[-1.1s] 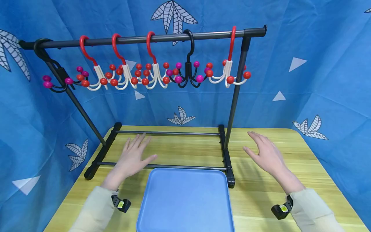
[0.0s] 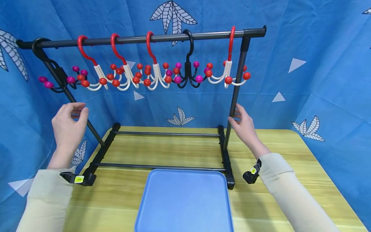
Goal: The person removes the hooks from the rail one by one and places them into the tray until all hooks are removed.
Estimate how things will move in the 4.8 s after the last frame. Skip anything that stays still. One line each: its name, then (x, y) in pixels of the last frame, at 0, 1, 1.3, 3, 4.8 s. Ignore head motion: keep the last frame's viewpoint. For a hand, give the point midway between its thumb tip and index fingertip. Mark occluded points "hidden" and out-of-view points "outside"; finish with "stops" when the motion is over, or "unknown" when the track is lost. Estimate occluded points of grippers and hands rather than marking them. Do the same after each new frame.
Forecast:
left hand: (88, 105) (50, 59) (43, 53) (44, 51) unknown

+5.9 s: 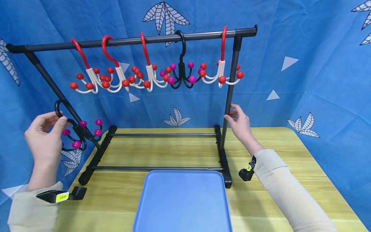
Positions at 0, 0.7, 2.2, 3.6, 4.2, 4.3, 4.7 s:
black hook with pink balls: (79, 130) (112, 142) (169, 171) (206, 181) stops
left hand: (65, 114) (107, 129) (168, 160) (208, 176) stops

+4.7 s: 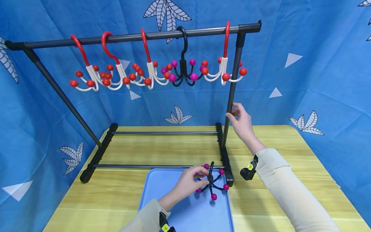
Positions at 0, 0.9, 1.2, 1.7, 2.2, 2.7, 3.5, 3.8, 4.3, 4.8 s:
red and white hook: (90, 71) (90, 71) (90, 71) (90, 71) (90, 71) (90, 71) (88, 68) (86, 62) (83, 64) (78, 77)
left hand: (211, 177) (155, 132) (135, 114) (108, 84) (87, 66) (85, 48) (84, 42) (81, 35) (75, 37) (71, 50)

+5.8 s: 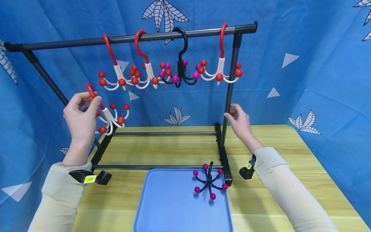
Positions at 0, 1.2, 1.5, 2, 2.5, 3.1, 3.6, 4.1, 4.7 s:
red and white hook: (107, 113) (140, 139) (148, 148) (166, 163) (177, 172) (186, 178) stops
left hand: (100, 94) (138, 125) (147, 134) (165, 150) (178, 162) (188, 172) (189, 174) (166, 150) (136, 109)

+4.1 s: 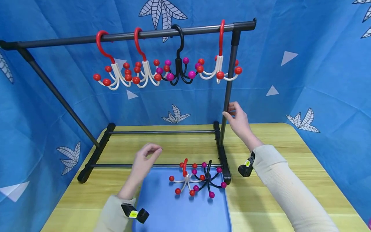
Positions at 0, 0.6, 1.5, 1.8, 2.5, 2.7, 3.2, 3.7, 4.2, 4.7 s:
red and white hook: (115, 68) (115, 68) (115, 68) (115, 68) (111, 64) (107, 62) (103, 77) (116, 106) (133, 131) (148, 151)
left hand: (164, 149) (133, 108) (102, 47) (109, 47) (105, 41) (100, 38) (93, 53) (109, 88) (130, 117) (147, 138)

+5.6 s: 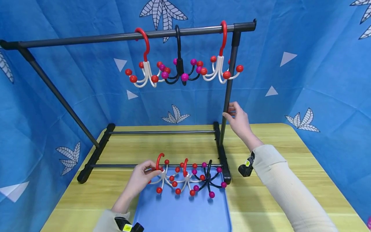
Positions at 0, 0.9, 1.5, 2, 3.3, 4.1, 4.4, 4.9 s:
red and white hook: (147, 66) (147, 66) (147, 66) (147, 66) (147, 68) (133, 64) (130, 64) (132, 92)
left hand: (162, 170) (161, 158) (149, 120) (136, 79) (151, 49) (133, 42) (128, 43) (131, 73)

